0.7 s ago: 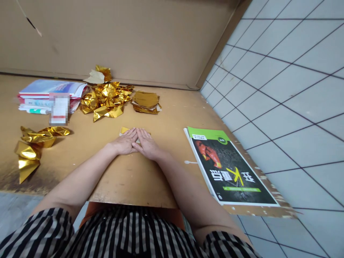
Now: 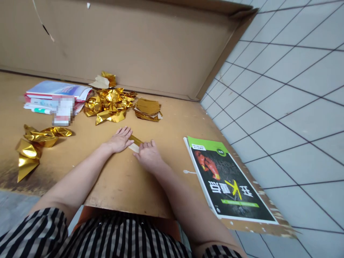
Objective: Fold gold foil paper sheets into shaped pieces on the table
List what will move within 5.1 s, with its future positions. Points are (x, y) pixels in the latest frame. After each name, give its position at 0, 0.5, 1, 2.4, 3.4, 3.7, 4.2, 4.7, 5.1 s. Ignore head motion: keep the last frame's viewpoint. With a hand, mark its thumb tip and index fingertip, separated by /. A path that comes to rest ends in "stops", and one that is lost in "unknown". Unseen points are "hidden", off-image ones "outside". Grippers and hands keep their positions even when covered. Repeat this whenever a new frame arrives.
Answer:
gold foil paper sheet with pale backing: (134, 144) (135, 142) (131, 151) (136, 137) stops
left hand: (133, 141)/(132, 132) (135, 143)/(138, 141) (136, 146)/(138, 139) (138, 147)/(140, 139) (134, 149)/(128, 133) (134, 147)/(128, 132) (140, 153)/(138, 139) stops
right hand: (132, 153)/(139, 146) (114, 174)/(111, 159) (135, 145)/(134, 139) (136, 146)/(142, 136) (136, 145)/(140, 135) (138, 144)/(143, 134) (136, 141)/(140, 133) (126, 133)/(126, 128) (138, 133)/(138, 126)

